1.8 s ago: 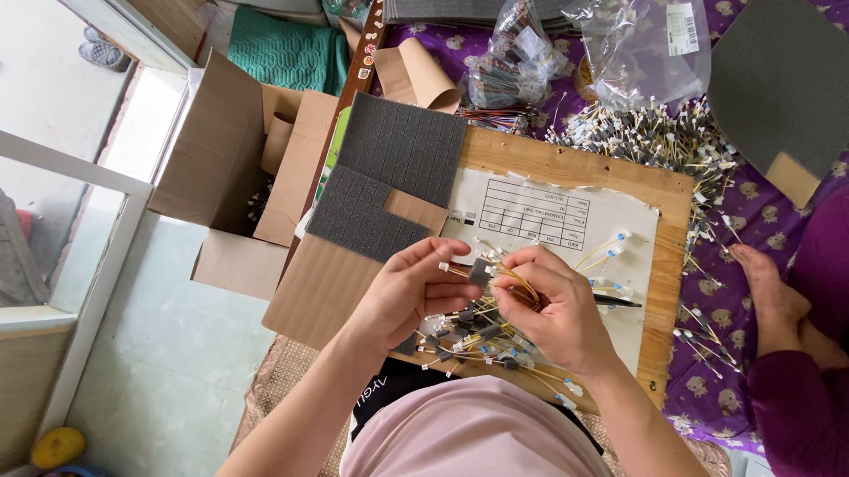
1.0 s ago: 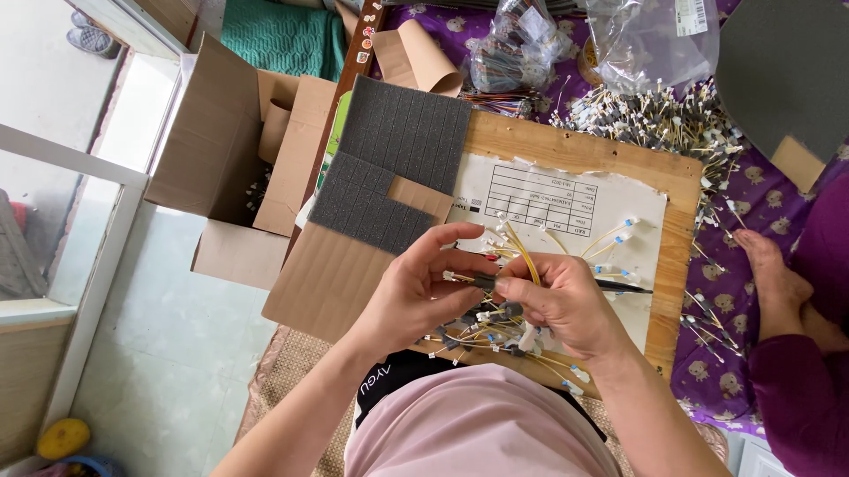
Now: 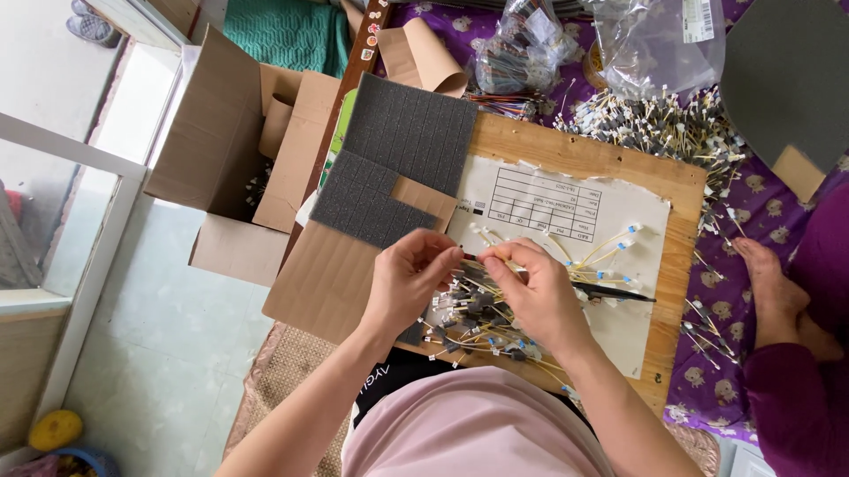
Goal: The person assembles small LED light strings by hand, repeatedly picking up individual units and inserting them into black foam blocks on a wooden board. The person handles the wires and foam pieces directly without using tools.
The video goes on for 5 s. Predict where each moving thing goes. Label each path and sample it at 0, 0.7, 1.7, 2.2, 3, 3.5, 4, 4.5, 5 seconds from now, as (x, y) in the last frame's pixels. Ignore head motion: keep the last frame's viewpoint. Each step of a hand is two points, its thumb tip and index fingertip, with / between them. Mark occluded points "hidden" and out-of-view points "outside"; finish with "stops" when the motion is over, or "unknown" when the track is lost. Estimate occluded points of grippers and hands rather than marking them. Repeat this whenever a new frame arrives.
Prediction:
small bunch of yellow wires with white connectors: (504, 265) (502, 269) (505, 278) (506, 270) (509, 270) (506, 264) (526, 272) (528, 271) (514, 282)
small dark gray foam piece: (389, 183) (389, 183) (379, 190) (443, 268) (470, 267) (479, 265) (491, 273) (489, 282) (481, 283)
left hand: (460, 253)/(455, 253) (442, 237)/(447, 250) (384, 212)/(379, 183) (452, 274)/(439, 255) (475, 266)/(465, 279) (475, 276)/(465, 289) (491, 288)/(489, 288) (465, 280)/(470, 285) (438, 267)/(447, 281)
right hand: (488, 260)/(481, 258) (495, 272)/(479, 267) (498, 280)/(481, 273) (497, 279)/(488, 274) (501, 277)/(492, 270) (493, 265)/(490, 262) (507, 277)/(503, 268) (502, 275)/(501, 267) (493, 284)/(489, 277)

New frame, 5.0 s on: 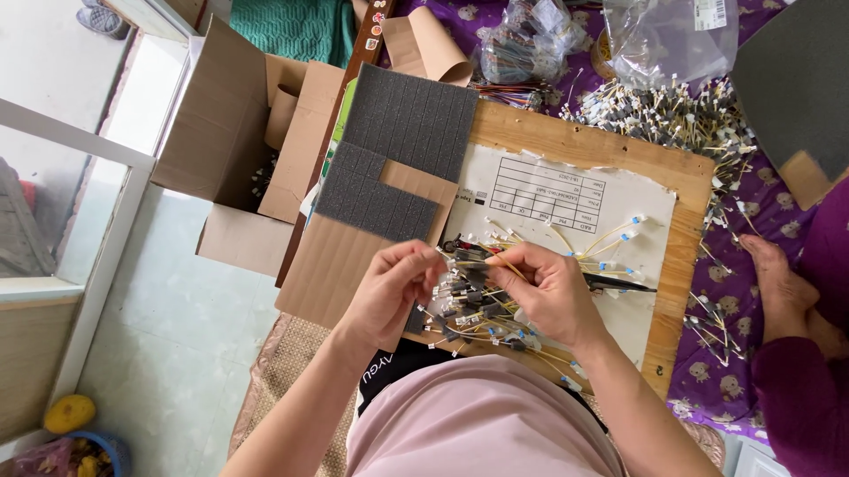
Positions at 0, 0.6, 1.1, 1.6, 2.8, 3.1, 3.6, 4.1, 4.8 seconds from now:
small bunch of yellow wires with white connectors: (511, 269) (510, 267) (495, 274) (499, 268) (503, 272) (497, 272) (491, 266) (491, 254) (496, 263)
small dark gray foam piece: (475, 268) (453, 269) (470, 258) (468, 266) (473, 274) (477, 279) hidden hidden hidden
small dark gray foam piece: (377, 168) (377, 168) (377, 168) (377, 168) (377, 168) (377, 168) (374, 170) (368, 171) (469, 262)
left hand: (435, 253)/(443, 268) (444, 241)/(466, 288) (468, 269)/(472, 271) (463, 277)/(477, 260) (471, 295)/(460, 225) (472, 286)/(460, 245) (369, 183)/(383, 151) (372, 188)/(360, 164) (464, 268)/(458, 272)
right hand: (489, 271)/(486, 264) (489, 274)/(483, 269) (489, 286)/(490, 279) (483, 279)/(486, 272) (491, 278)/(491, 276) (485, 278)/(484, 274) (495, 281)/(482, 269) (486, 256)/(491, 272) (510, 263)/(518, 287)

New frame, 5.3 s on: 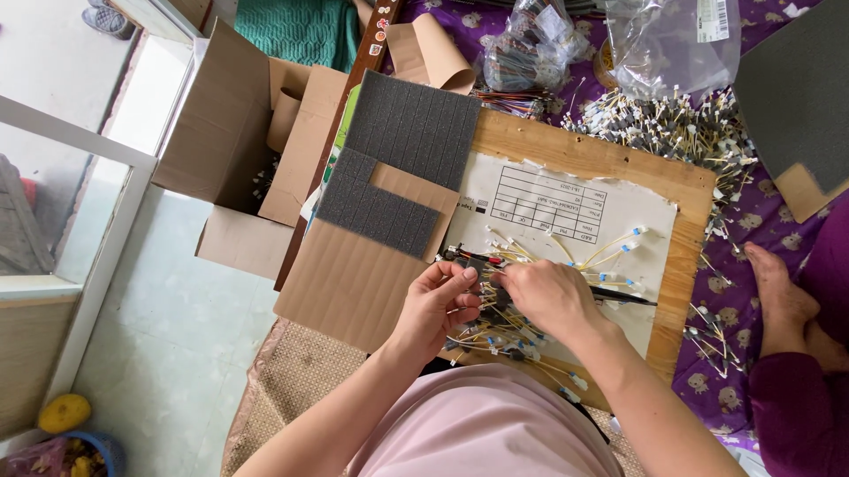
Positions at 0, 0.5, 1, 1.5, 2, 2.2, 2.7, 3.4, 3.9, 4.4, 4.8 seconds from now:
small bunch of yellow wires with white connectors: (499, 270) (493, 269) (486, 283) (491, 280) (491, 292) (491, 299) (499, 310) (507, 350) hidden hidden hidden
small dark gray foam piece: (475, 269) (475, 274) (479, 267) (477, 280) (479, 290) (476, 295) (480, 316) (488, 353) hidden hidden hidden
large bundle of foam-wrapped yellow wires: (501, 325) (501, 325) (501, 325) (501, 325) (501, 325) (501, 325) (501, 325) (501, 325) (525, 326) (538, 341) (580, 350)
left hand: (473, 271)/(465, 278) (470, 271)/(461, 297) (431, 235)/(474, 267) (481, 295)/(479, 264) (454, 268)/(480, 270) (465, 277)/(483, 266) (478, 338)/(497, 280) (466, 347)/(482, 334) (470, 335)/(498, 291) (465, 350)/(487, 312) (474, 354)/(499, 313)
right hand: (507, 268)/(518, 295) (494, 276)/(505, 288) (495, 289)/(490, 292) (500, 290)/(489, 295) (503, 304)/(488, 291) (504, 305)/(492, 296) (499, 317)/(492, 322) (504, 368)/(497, 363) (526, 379)/(515, 360) (526, 348)/(492, 295) (506, 337)/(496, 309)

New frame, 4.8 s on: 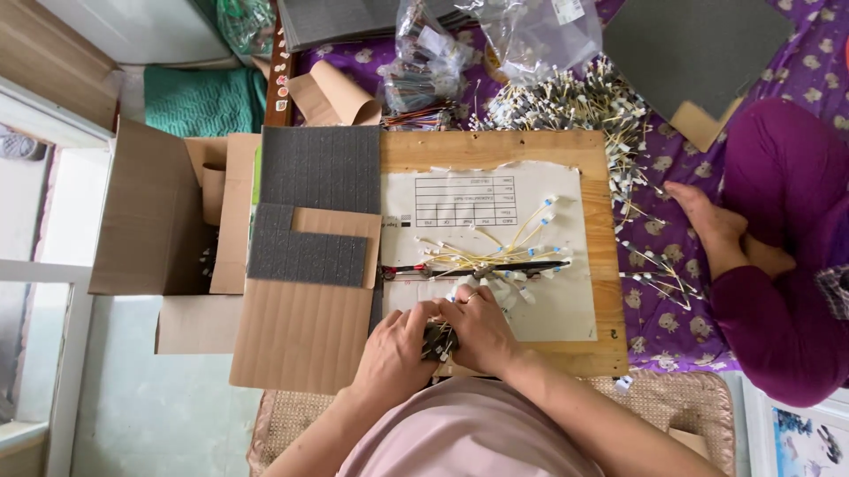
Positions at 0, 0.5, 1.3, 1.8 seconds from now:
large bundle of foam-wrapped yellow wires: (458, 325) (646, 263) (603, 298) (585, 267)
single yellow wire with foam sleeve: hidden (492, 353) (526, 330) (527, 280)
left hand: (423, 361)/(434, 314) (431, 310)/(427, 270) (527, 346)/(518, 343) (527, 292)/(521, 278)
right hand: (455, 336)/(437, 311) (591, 272)/(599, 262) (534, 310)/(533, 300) (575, 254)/(506, 266)

